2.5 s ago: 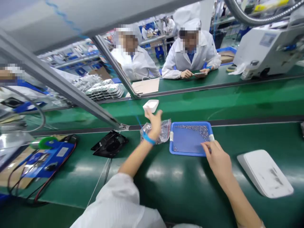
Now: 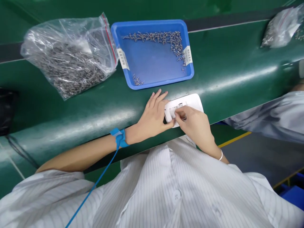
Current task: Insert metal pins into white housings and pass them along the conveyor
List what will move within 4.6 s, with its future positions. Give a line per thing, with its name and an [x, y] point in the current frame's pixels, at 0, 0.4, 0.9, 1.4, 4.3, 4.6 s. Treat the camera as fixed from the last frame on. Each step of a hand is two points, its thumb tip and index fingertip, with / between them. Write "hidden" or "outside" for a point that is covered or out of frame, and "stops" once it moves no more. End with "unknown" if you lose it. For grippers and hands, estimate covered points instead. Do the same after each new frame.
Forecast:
yellow-handled pressing tool: hidden hidden hidden [189, 105] hidden [212, 113]
left hand: [174, 120]/[170, 103] [172, 121]/[171, 104] [174, 121]/[173, 104] [172, 110]/[174, 97] [173, 119]/[174, 97] [192, 129]/[198, 99]
right hand: [177, 114]/[177, 113] [172, 112]/[174, 113] [172, 112]/[173, 112] [216, 87]/[189, 110] unknown

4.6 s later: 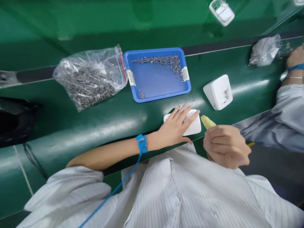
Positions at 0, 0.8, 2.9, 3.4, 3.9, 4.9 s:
white plastic housing: [183, 123] outside hidden hidden hidden hidden
white plastic housing: [219, 92] [219, 92] [219, 92] [219, 92] [219, 92] [181, 120]
yellow-handled pressing tool: [208, 123] [202, 135] hidden hidden hidden hidden
left hand: [191, 138]/[195, 111] outside [169, 125]/[172, 123] [173, 122]/[174, 115] [170, 126]/[171, 121] [172, 130]/[173, 107]
right hand: [224, 155]/[213, 159] [174, 122]/[177, 127] unknown

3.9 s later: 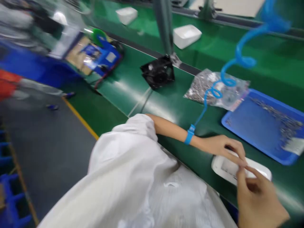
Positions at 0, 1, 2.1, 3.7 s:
white plastic housing: [240, 172] [246, 170] [243, 169] [261, 179]
left hand: [245, 170]/[247, 168] [232, 173]/[251, 157] [233, 160]/[248, 154] [241, 193]/[274, 169]
right hand: [241, 171]/[247, 171] [230, 161]/[230, 163] [273, 164]/[240, 160] [303, 173]/[286, 182]

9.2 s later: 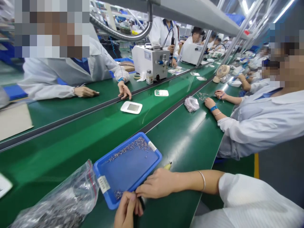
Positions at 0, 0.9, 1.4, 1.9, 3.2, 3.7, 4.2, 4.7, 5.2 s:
left hand: [135, 195]/[137, 209] [134, 196]/[136, 205] [135, 197]/[136, 207] [136, 196]/[137, 206] [139, 195]/[142, 205] stops
right hand: [139, 197]/[139, 190] [141, 197]/[141, 193] [141, 198]/[141, 194] [143, 197]/[144, 193] [146, 198]/[149, 194] [146, 198]/[148, 194] stops

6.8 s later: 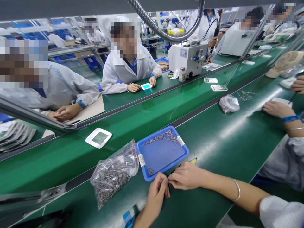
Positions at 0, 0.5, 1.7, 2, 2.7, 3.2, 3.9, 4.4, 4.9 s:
white plastic housing: [280, 104] [280, 104] [280, 104] [280, 104] [280, 104] [191, 181] [183, 191] stops
left hand: [167, 177]/[167, 186] [167, 177]/[167, 186] [166, 177]/[166, 187] [165, 178]/[166, 187] [169, 182]/[170, 190] [191, 202]/[184, 175] [192, 202]/[184, 175] [191, 201]/[184, 173] [187, 192]/[183, 173]
right hand: [172, 181]/[174, 180] [171, 182]/[174, 180] [170, 182]/[174, 180] [170, 183]/[174, 180] [209, 152]/[208, 148] [195, 189]/[194, 187] [187, 189]/[189, 188] [185, 189]/[190, 192] unknown

